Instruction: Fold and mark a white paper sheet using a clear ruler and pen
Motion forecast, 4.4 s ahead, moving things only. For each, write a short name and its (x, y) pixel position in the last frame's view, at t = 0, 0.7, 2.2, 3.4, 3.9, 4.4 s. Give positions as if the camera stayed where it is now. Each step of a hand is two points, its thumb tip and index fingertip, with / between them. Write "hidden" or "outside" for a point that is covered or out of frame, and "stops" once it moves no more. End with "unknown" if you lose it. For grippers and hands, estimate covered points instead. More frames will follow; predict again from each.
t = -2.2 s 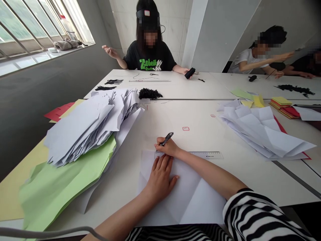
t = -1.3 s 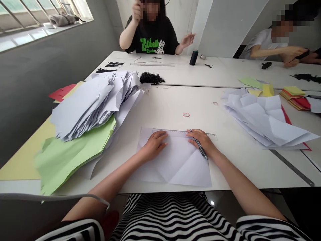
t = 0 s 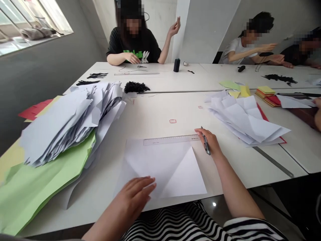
creased white paper sheet: (161, 166) (156, 162) (167, 177) (165, 171) stops
clear plastic ruler: (172, 140) (168, 137) (165, 139) stops
black and grey pen: (206, 141) (191, 152) (181, 148) (180, 146) stops
left hand: (147, 199)/(159, 185) (153, 181)/(153, 168) (159, 158)/(155, 143) stops
right hand: (199, 134)/(195, 131) (189, 143)/(182, 140) (178, 139)/(172, 135) stops

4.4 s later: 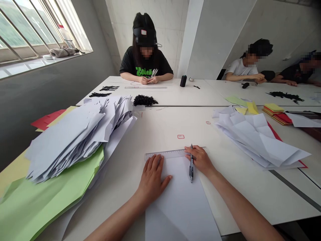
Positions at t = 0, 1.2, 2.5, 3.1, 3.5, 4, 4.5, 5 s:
creased white paper sheet: (177, 194) (176, 192) (179, 176) (178, 176) (178, 176) (176, 191) (177, 195) (177, 195)
clear plastic ruler: (175, 153) (173, 153) (168, 149) (167, 148) (168, 148) (174, 153) stops
black and grey pen: (191, 164) (196, 161) (194, 157) (193, 157) (194, 157) (196, 162) stops
left hand: (169, 176)/(165, 158) (168, 175)/(164, 157) (168, 170)/(162, 151) (168, 170)/(162, 151) (168, 170)/(162, 151) (168, 175)/(163, 157) stops
right hand: (187, 155)/(184, 151) (191, 153)/(189, 148) (188, 150)/(187, 144) (188, 149)/(186, 143) (188, 149)/(186, 143) (191, 153)/(188, 148) stops

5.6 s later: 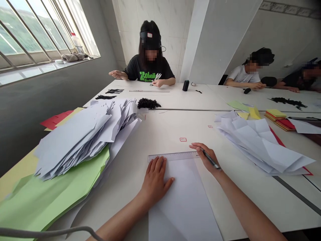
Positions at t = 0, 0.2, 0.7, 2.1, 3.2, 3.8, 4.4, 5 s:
creased white paper sheet: (180, 197) (179, 196) (179, 194) (179, 195) (180, 200) (179, 201) (179, 197) (172, 195)
clear plastic ruler: (178, 156) (178, 156) (178, 155) (180, 155) (179, 155) (189, 155) (195, 154) (203, 153)
black and grey pen: (209, 158) (188, 146) (175, 142) (175, 142) (178, 169) (190, 170) (194, 168) (200, 165)
left hand: (172, 179)/(167, 160) (172, 178)/(167, 160) (172, 178)/(167, 160) (172, 178)/(168, 159) (171, 178)/(168, 160) (171, 179)/(169, 161) (172, 176)/(173, 163) (166, 175)/(169, 162)
right hand: (196, 149)/(192, 145) (176, 145)/(174, 149) (165, 146)/(172, 150) (166, 146)/(172, 149) (173, 158)/(167, 157) (186, 158)/(180, 160) (190, 156)/(185, 156) (198, 156)/(192, 154)

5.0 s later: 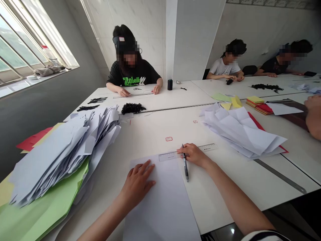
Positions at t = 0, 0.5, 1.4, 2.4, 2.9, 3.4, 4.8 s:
creased white paper sheet: (159, 199) (160, 195) (158, 192) (158, 191) (158, 193) (158, 193) (159, 196)
black and grey pen: (185, 164) (185, 163) (184, 162) (183, 163) (184, 163) (183, 163) (173, 140)
left hand: (152, 180)/(155, 166) (169, 174)/(168, 160) stops
right hand: (183, 155)/(177, 154) (182, 154)/(176, 153) (181, 154)/(175, 152) (180, 153)/(175, 151) (181, 154)/(175, 152) (181, 154)/(175, 152) (160, 142)/(164, 145)

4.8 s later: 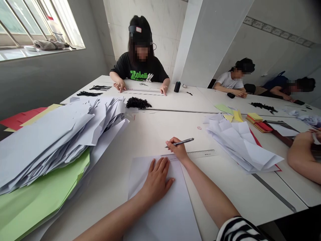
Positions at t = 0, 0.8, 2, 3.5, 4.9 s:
creased white paper sheet: (160, 198) hidden (161, 200) (161, 199) (165, 213)
black and grey pen: (181, 143) (189, 140) (173, 146) (172, 146) (206, 165)
right hand: (167, 142)/(171, 146) (178, 136)/(179, 142) (162, 148)/(167, 152) (162, 148)/(168, 152) (203, 158)/(199, 154)

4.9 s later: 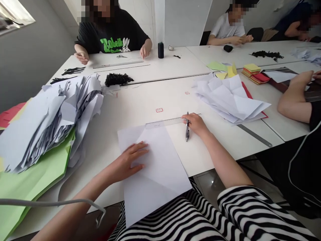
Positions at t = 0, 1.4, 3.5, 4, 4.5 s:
clear plastic ruler: (171, 122) (168, 117) (172, 112) (170, 112) (169, 109)
left hand: (143, 164)/(150, 151) (128, 171)/(133, 158) unknown

